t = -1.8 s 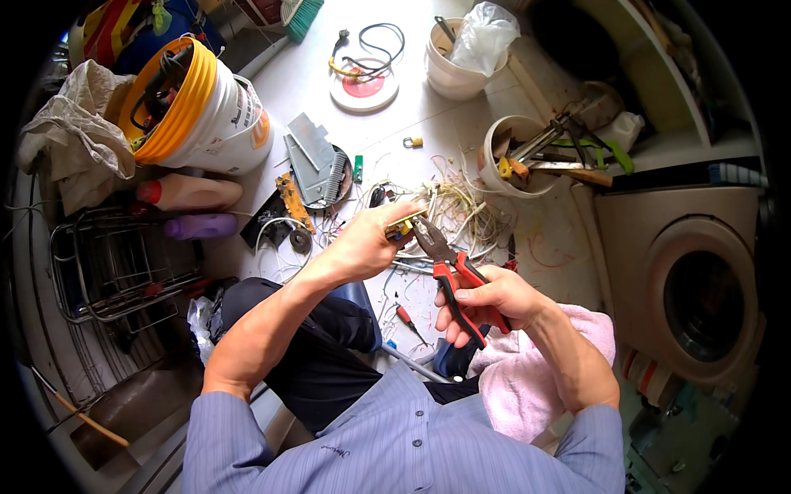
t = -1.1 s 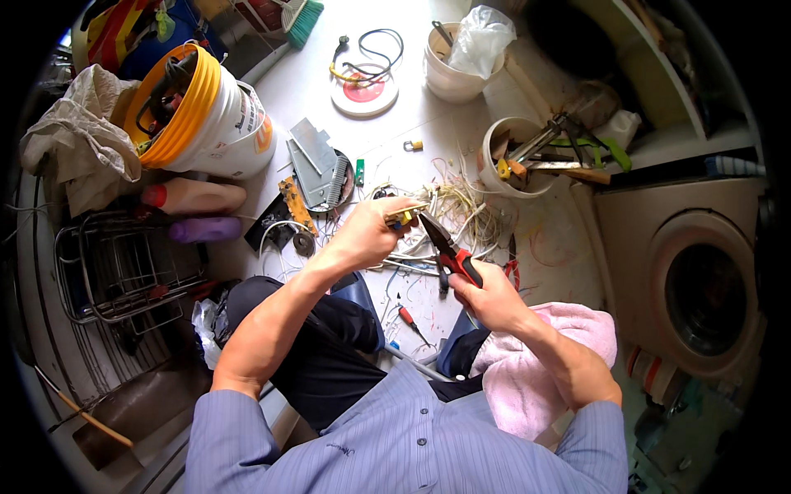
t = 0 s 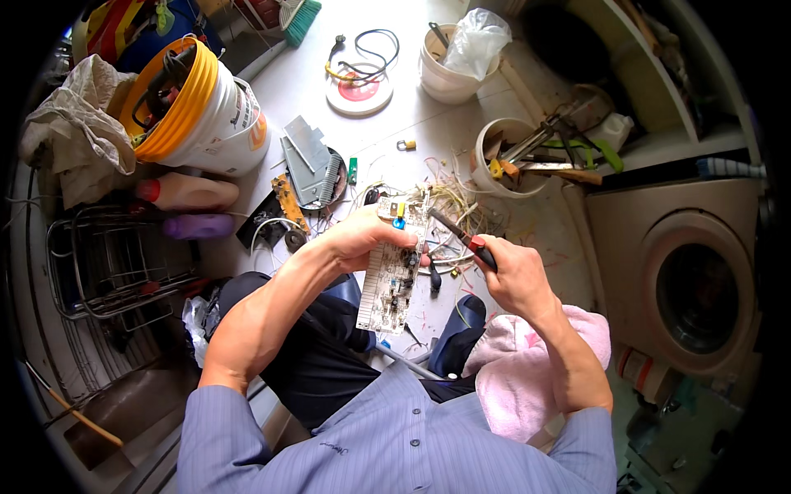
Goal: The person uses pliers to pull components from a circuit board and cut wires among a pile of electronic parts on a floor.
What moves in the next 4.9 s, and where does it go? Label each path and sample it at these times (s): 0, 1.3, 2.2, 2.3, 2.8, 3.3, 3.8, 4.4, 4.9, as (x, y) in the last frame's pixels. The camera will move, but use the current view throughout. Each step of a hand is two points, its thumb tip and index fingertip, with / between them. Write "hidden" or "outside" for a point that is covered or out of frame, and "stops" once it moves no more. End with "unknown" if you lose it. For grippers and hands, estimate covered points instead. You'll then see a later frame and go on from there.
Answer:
red and black combination pliers: (473, 243) (469, 229) (460, 231) (459, 233) (464, 264) (481, 261) (483, 229) (477, 226) (471, 226)
long beige circuit board: (392, 267) (389, 271) (380, 268) (394, 237) (367, 262) (365, 282) (393, 275) stops
small yellow capacitor: (400, 210) (409, 212) (406, 214) (408, 215) (408, 242) (392, 248) (408, 212) stops
left hand: (418, 241)/(428, 230) (417, 240)/(427, 221) (407, 235)/(416, 215) (396, 231)/(410, 210) (397, 259)/(415, 242) (387, 278)/(415, 258) (422, 233)/(432, 225) stops
right hand: (479, 262)/(478, 244) (488, 234)/(483, 221) (482, 241)/(478, 234) (478, 249)/(476, 240) (468, 282)/(470, 276) (481, 281)/(474, 292) (480, 245)/(476, 258) (495, 236)/(482, 211) (491, 232)/(482, 208)

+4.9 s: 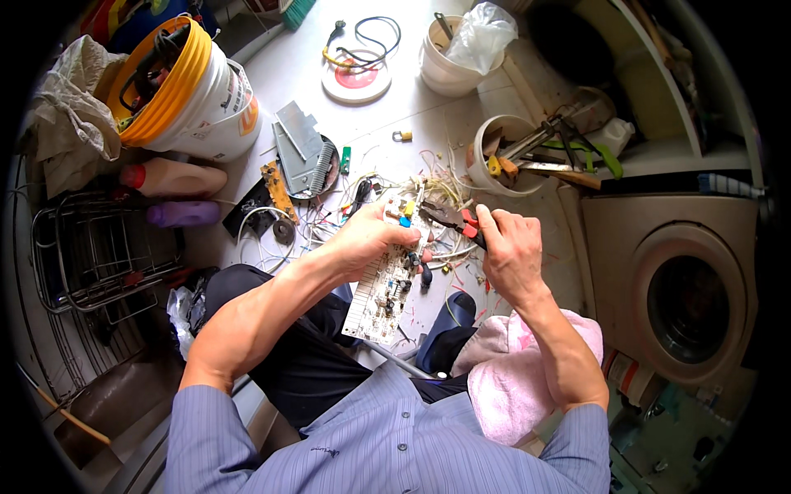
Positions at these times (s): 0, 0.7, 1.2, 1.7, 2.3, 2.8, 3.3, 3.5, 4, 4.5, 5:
red and black combination pliers: (470, 226) (459, 224) (458, 233) (461, 223) (459, 250) (461, 243) (480, 218) (473, 234) (456, 248) (496, 211) (489, 221)
long beige circuit board: (387, 272) (385, 272) (374, 264) (392, 272) (375, 269) (388, 276) (401, 258) (396, 245) (407, 226) (452, 207) (455, 227)
small yellow capacitor: (409, 209) (405, 209) (409, 209) (412, 218) (415, 228) (417, 219) (411, 196) (393, 177) (383, 158) (447, 128) (448, 166)
left hand: (421, 234)/(430, 223) (418, 233)/(426, 217) (414, 237)/(422, 219) (422, 235)/(434, 227) (408, 250)/(413, 244) (420, 246)/(428, 236) (427, 222)/(437, 211) (412, 202)/(433, 193) (403, 174)/(431, 181) (390, 159)/(401, 155) (282, 271)/(284, 267)
right hand: (490, 232)/(482, 208) (474, 232)/(476, 218) (463, 250)/(463, 238) (489, 229)/(483, 220) (466, 264)/(465, 257) (466, 257)/(468, 247) (470, 241)/(467, 241) (465, 255)/(457, 259) (454, 265)/(435, 270) (472, 232)/(480, 233) (474, 241)/(467, 231)

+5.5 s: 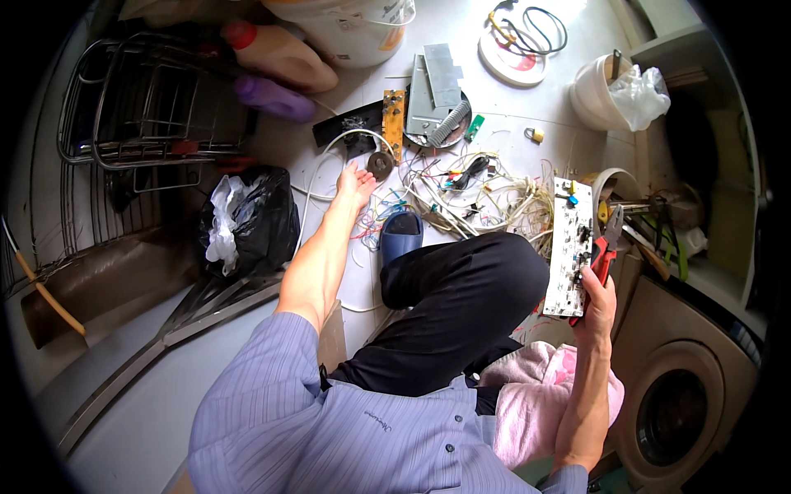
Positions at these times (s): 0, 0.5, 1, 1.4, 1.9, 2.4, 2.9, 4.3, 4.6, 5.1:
red and black combination pliers: (607, 251) (606, 252) (606, 257) (603, 255) (601, 253) (599, 249) (610, 252) (631, 279) (623, 278) (598, 277)
long beige circuit board: (570, 248) (571, 249) (572, 256) (568, 254) (566, 254) (563, 251) (569, 248) (573, 260) (561, 245) (546, 235)
small yellow capacitor: (571, 190) (571, 191) (574, 199) (568, 198) (562, 196) (558, 195) (567, 188) (608, 207) (594, 194) (586, 201)
left hand: (355, 159)/(368, 170) (363, 173)/(366, 170) (363, 177)/(363, 170) (359, 177)/(358, 175) (367, 176)/(367, 170) (379, 168)/(380, 172) (401, 151)/(404, 150) (603, 232)/(607, 235) (588, 224)/(592, 237) (577, 240)/(586, 222)
right hand: (588, 268)/(579, 257) (587, 269)/(579, 258) (588, 273)/(581, 262) (585, 271)/(578, 261) (582, 271)/(577, 262) (580, 267)/(575, 257) (589, 266)/(583, 254) (622, 289)/(606, 281) (618, 293)/(598, 280) (595, 298)/(576, 284)

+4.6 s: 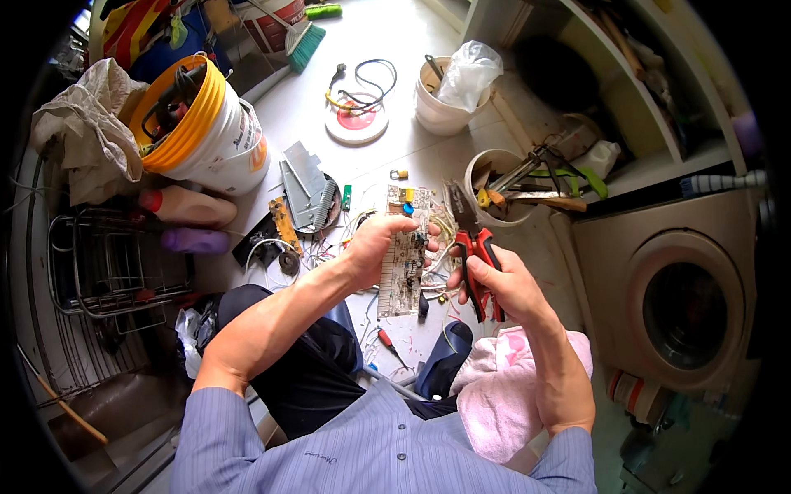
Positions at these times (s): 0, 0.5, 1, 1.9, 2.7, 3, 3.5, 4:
red and black combination pliers: (473, 241) (448, 256) (444, 258) (445, 253) (447, 260) (450, 259) (446, 289) (475, 250)
long beige circuit board: (404, 252) (391, 251) (391, 255) (384, 250) (390, 261) (391, 260) (356, 222) (383, 251)
small yellow capacitor: (408, 195) (411, 205) (403, 206) (408, 212) (419, 217) (424, 214) (403, 280) hidden
left hand: (414, 221)/(434, 228) (419, 239)/(424, 220) (415, 241)/(422, 237) (409, 246)/(414, 237) (421, 251)/(430, 232) (419, 248)/(428, 234) (380, 188)/(381, 185) (405, 220)/(414, 225)
right hand: (470, 257)/(455, 258) (448, 275)/(437, 273) (446, 280)/(439, 277) (452, 272)/(453, 263) (440, 279)/(435, 277) (440, 277)/(433, 273) (461, 298)/(452, 290) (479, 271)/(481, 267)

